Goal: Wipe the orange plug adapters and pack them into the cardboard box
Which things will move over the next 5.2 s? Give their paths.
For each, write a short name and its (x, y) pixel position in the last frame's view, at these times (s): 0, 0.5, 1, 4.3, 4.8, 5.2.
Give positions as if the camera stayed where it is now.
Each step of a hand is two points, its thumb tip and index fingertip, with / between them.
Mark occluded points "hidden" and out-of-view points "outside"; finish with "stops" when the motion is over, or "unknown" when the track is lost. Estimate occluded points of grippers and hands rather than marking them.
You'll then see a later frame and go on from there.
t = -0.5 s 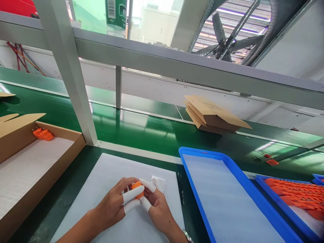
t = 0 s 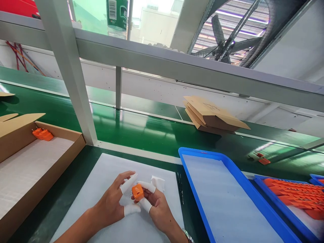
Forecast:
orange plug adapter: (138, 192) (138, 191) (133, 189) (54, 138) (52, 139) (51, 140)
left hand: (137, 204)/(139, 179) (136, 202)/(140, 179) (131, 193)/(139, 181) (60, 148)/(60, 141) (61, 149)/(60, 144) (49, 146)/(54, 142)
right hand: (138, 198)/(135, 183) (138, 196)/(134, 183) (147, 186)/(138, 182) unknown

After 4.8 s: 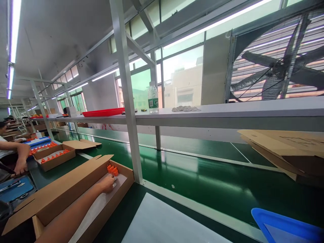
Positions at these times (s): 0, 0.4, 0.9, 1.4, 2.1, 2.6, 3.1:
left hand: (118, 183)/(118, 179) (117, 177)/(119, 175) outside outside (164, 208)/(163, 197) (145, 205)/(143, 200) unknown

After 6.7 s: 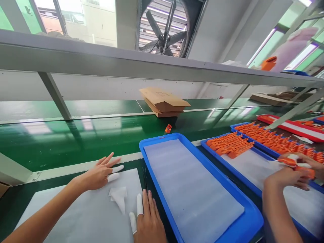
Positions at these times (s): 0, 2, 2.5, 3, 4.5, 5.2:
small white wiping cloth: (118, 197) (118, 197) (118, 197) (118, 197) (117, 194) (119, 190)
left hand: (104, 172)/(109, 176) (89, 155)/(95, 146) (90, 180)/(94, 178) (126, 183)/(130, 184) (103, 201)/(117, 186) (102, 202)/(111, 203)

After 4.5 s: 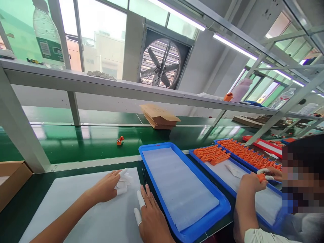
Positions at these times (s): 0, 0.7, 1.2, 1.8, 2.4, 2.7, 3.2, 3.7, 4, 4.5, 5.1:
orange plug adapter: (120, 141) (120, 141) (120, 141) (103, 140) (115, 168) (120, 174) (120, 178) stops
small white wiping cloth: (123, 182) (124, 181) (129, 180) (131, 181) stops
left hand: (111, 187)/(122, 178) (109, 190)/(116, 192) (120, 191)/(123, 193) (125, 187)/(124, 186) (108, 175)/(105, 160) (108, 180)/(114, 169) stops

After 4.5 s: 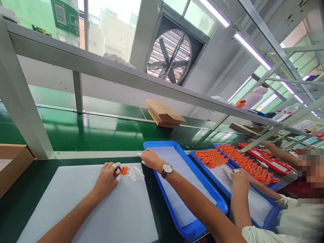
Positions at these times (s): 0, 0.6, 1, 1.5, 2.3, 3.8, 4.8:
orange plug adapter: (122, 171) (121, 170) (121, 170) (121, 171) (121, 172) (118, 182) (103, 182)
left hand: (117, 173)/(121, 165) (115, 175)/(121, 165) (116, 174)/(121, 165) (117, 173)/(120, 165) (116, 175)/(120, 165) (108, 184)/(115, 173) (103, 190)/(106, 177)
right hand: (145, 158)/(144, 160) (146, 158)/(143, 161) (143, 160)/(143, 161) (142, 162)/(143, 162) (148, 174)/(147, 174) (141, 204)/(134, 198) (111, 182)/(108, 178)

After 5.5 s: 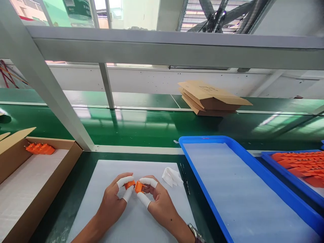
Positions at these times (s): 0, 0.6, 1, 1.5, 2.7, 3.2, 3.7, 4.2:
left hand: (129, 187)/(134, 180) (131, 186)/(133, 182) (135, 191)/(136, 176) (135, 194)/(138, 182) (135, 196)/(139, 185) (136, 196)/(139, 185) (136, 196)/(140, 185) (137, 195)/(137, 181)
right hand: (139, 193)/(138, 183) (138, 193)/(136, 186) (142, 189)/(139, 180) (143, 191)/(139, 184) (143, 194)/(135, 190) (143, 194)/(134, 187) (143, 195)/(135, 190) (150, 180)/(144, 180)

